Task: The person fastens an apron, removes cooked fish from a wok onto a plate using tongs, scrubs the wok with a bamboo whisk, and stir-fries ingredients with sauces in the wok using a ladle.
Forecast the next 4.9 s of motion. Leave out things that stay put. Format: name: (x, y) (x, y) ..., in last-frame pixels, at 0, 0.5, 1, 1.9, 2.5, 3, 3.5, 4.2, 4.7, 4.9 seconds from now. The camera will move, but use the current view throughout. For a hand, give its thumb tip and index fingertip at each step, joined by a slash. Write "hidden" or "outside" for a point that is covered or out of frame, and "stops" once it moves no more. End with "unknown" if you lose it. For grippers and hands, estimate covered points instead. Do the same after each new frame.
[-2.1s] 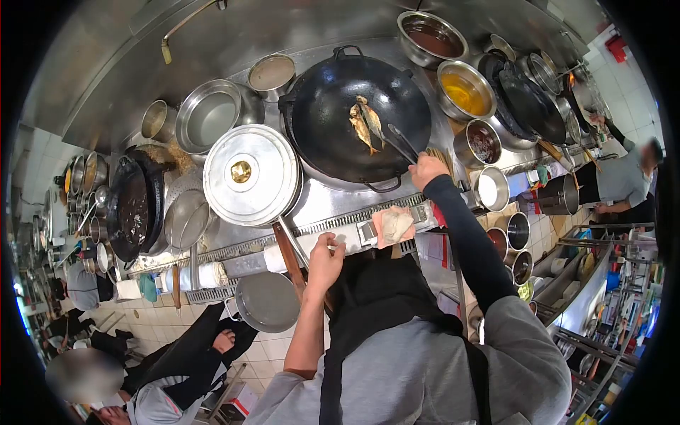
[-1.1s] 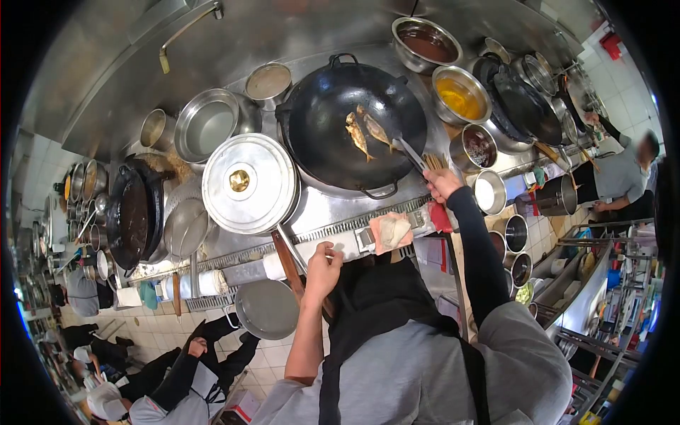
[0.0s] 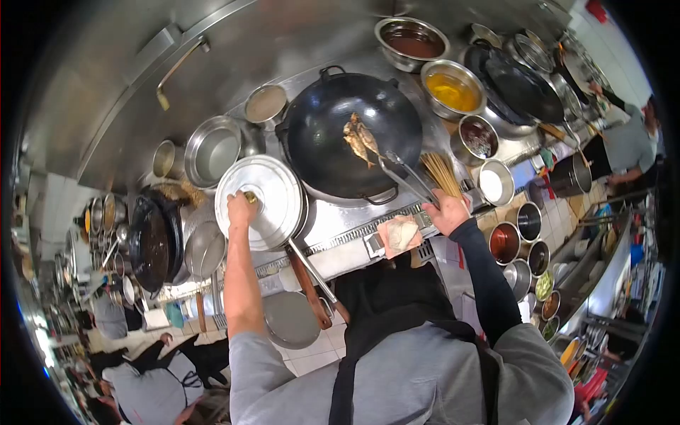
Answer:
metal tongs: (408, 180) (427, 185) (474, 239) (480, 326) (477, 336) (490, 340) (482, 337) (457, 294) (459, 285) (460, 282)
round metal lid with brass knob: (258, 202) (277, 167) (368, 140) (361, 140) stops
wadded white cloth: (402, 233) (402, 233) (402, 233) (402, 233) (402, 233) (402, 233) (402, 233) (411, 233) (347, 157) (345, 102)
left hand: (254, 201)/(242, 195) (271, 155)/(259, 146) (379, 122)/(358, 107) (422, 350)/(422, 342) (393, 345)/(392, 340) (447, 386)/(450, 380) (434, 368)/(435, 363) (412, 239)/(398, 221) (359, 145)/(358, 147) (361, 106)/(337, 104)
right hand: (428, 205)/(436, 193) (439, 214)/(448, 201) (474, 273)/(480, 262) (473, 350)/(477, 339) (472, 357)/(476, 346) (480, 360)/(484, 350) (476, 361)/(480, 352) (461, 323)/(466, 314) (459, 313)/(464, 305) (461, 311)/(465, 304)

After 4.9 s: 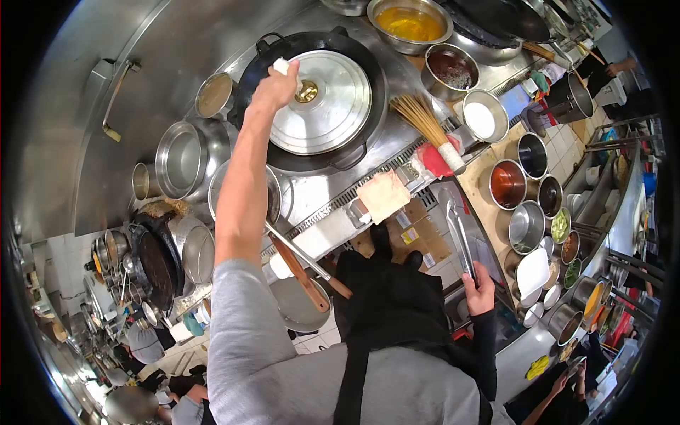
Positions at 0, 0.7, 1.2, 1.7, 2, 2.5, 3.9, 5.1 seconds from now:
metal tongs: (460, 241) (443, 234) (445, 250) (465, 297) (462, 323) (450, 327) (432, 238) (466, 175)
round metal lid with brass knob: (317, 101) (316, 102) (314, 99) (430, 254) (440, 285) (464, 224) hidden (460, 204)
wadded white cloth: (283, 68) (306, 84) (299, 72) (417, 218) (456, 280) hidden (392, 192) (391, 191)
left hand: (298, 66)/(276, 72) (322, 85)/(299, 83) (316, 83)/(288, 69) (436, 266)/(450, 218) (454, 297)/(469, 268) (484, 225)/(490, 210) (451, 241)/(452, 231) (525, 277)/(529, 266)
right hand: (465, 276)/(470, 265) (448, 270)/(455, 257) (451, 284)/(460, 272) (462, 325)/(463, 320) (458, 343)/(461, 341) (445, 349)/(447, 347) (458, 271)/(458, 246) (493, 208)/(498, 191)

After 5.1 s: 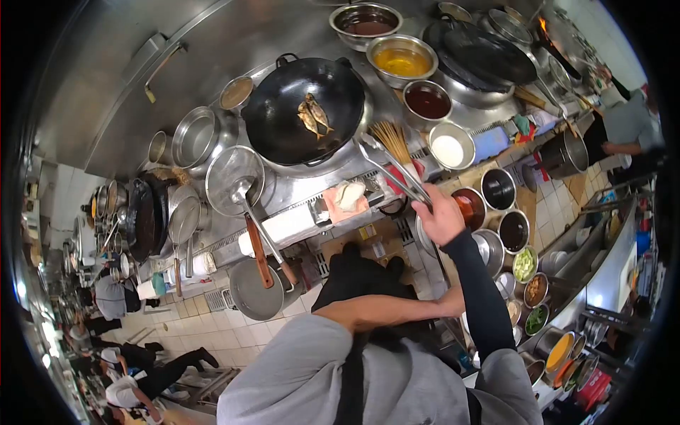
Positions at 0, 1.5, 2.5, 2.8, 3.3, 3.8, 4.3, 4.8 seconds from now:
metal tongs: (393, 170) (323, 111) (309, 115) (306, 122) (313, 109) (379, 194) (478, 383) outside
fried fish with dark back: (318, 112) (316, 110) (265, 145) (262, 152) (292, 138) (367, 162) (416, 304) (429, 349)
golden fried fish: (308, 120) (308, 120) (308, 120) (308, 118) (304, 98) (367, 156) (425, 306) (431, 353)
white square plate: hidden (260, 153) (245, 142) (242, 150) (271, 136) (364, 158) (423, 311) (432, 352)
left hand: (470, 302)/(477, 292) (242, 168)/(243, 166) (233, 161)/(232, 159) (230, 169)/(227, 167) (256, 154)/(254, 150) (339, 173)/(338, 164) (403, 308)/(409, 301) (426, 344)/(430, 341)
right hand: (418, 203)/(425, 190) (338, 115)/(346, 109) (320, 122)/(330, 118) (317, 130)/(325, 125) (332, 124)/(345, 123) (400, 237)/(413, 221) (454, 410)/(463, 403) outside

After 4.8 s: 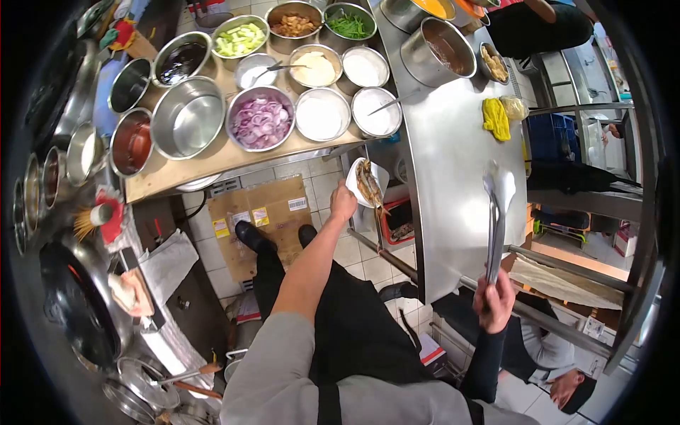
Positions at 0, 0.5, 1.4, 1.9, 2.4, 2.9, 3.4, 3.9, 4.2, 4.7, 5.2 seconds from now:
metal tongs: (496, 228) (466, 230) (240, 372) hidden hidden hidden hidden hidden hidden hidden hidden
white square plate: (368, 183) (383, 160) hidden hidden hidden hidden hidden hidden hidden hidden hidden
long steel ladle: (183, 376) (183, 376) (183, 376) (183, 376) (114, 391) (116, 401) (66, 362) (80, 399) outside (125, 394) (95, 400)
left hand: (349, 193)/(346, 186) (370, 164)/(367, 156) (293, 346)/(289, 343) (283, 368)/(286, 364) (250, 335)/(257, 334) (275, 320)/(277, 317) (261, 332)/(263, 330) (208, 408)/(204, 397) (224, 409)/(221, 403) (230, 392)/(214, 381) (234, 401)/(222, 393)
right hand: (491, 289)/(490, 265) (461, 285)/(455, 264) (249, 368)/(260, 361) (223, 334)/(237, 331) (126, 395)/(125, 389) (106, 410)/(116, 414) unknown

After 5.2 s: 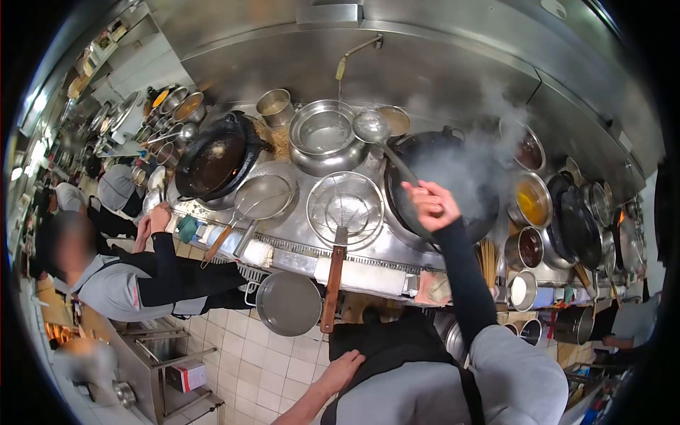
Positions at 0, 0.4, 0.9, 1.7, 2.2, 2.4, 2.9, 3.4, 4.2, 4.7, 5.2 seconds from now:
wadded white cloth: (440, 289) (440, 289) (440, 289) (440, 289) (436, 285) (429, 267) (434, 257) (437, 286) (416, 303) (427, 255) (388, 266)
long steel ladle: (396, 160) (458, 196) (369, 261) (453, 231) (501, 262) (498, 268) (499, 271) (509, 278) (490, 279) (452, 205) (349, 147)
black two-handled wok: (443, 189) (443, 189) (443, 189) (443, 189) (443, 189) (443, 189) (448, 195) (462, 218) (445, 214) (443, 199) (441, 190)
left hand: (355, 367)/(362, 359) (355, 363)/(363, 358) (358, 362)/(362, 357) (440, 285)/(429, 273) (443, 275)/(442, 275) (427, 248)/(436, 260) (445, 255)/(444, 255) (447, 280)/(452, 281) (422, 295)/(429, 304) (435, 252)/(437, 254) (439, 238)/(445, 238)
right hand: (424, 181)/(407, 184) (460, 244)/(464, 240) (384, 307)/(390, 292) (478, 296)/(477, 291) (494, 324)/(495, 318) (487, 327)/(488, 322) (487, 331)/(489, 326) (502, 343)/(505, 336) (509, 346)/(515, 332) (457, 264)/(449, 258) (354, 174)/(359, 175)

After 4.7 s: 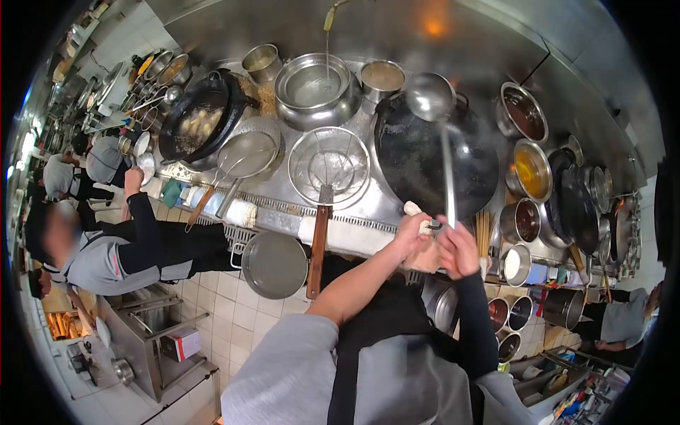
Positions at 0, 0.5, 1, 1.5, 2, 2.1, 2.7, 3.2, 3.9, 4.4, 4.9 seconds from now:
wadded white cloth: (418, 218) (375, 227) (326, 238) (317, 259) (317, 262) (306, 261) (284, 259) (414, 223) (385, 270) (386, 311) (380, 299)
long steel ladle: (446, 165) (340, 103) (363, 100) (466, 176) (371, 112) (349, 108) (372, 110) (443, 180) (339, 226) stops
left hand: (426, 215)/(428, 217) (431, 200)/(438, 201) (345, 236)/(346, 237) (321, 252)/(326, 252) (321, 254)/(324, 252) (310, 254)/(311, 251) (291, 250)/(298, 248) (413, 207)/(430, 217) (400, 266)/(390, 261) (394, 319)/(385, 298) (379, 306)/(375, 292)
right hand: (449, 230)/(441, 223) (341, 128)/(346, 129) (384, 109)/(368, 113) (482, 191)/(476, 195) (379, 149)/(381, 145) (356, 135)/(359, 133) (390, 122)/(377, 124) (448, 221)/(446, 220) (472, 269)/(491, 253) (457, 319)/(455, 311) (432, 308)/(432, 305)

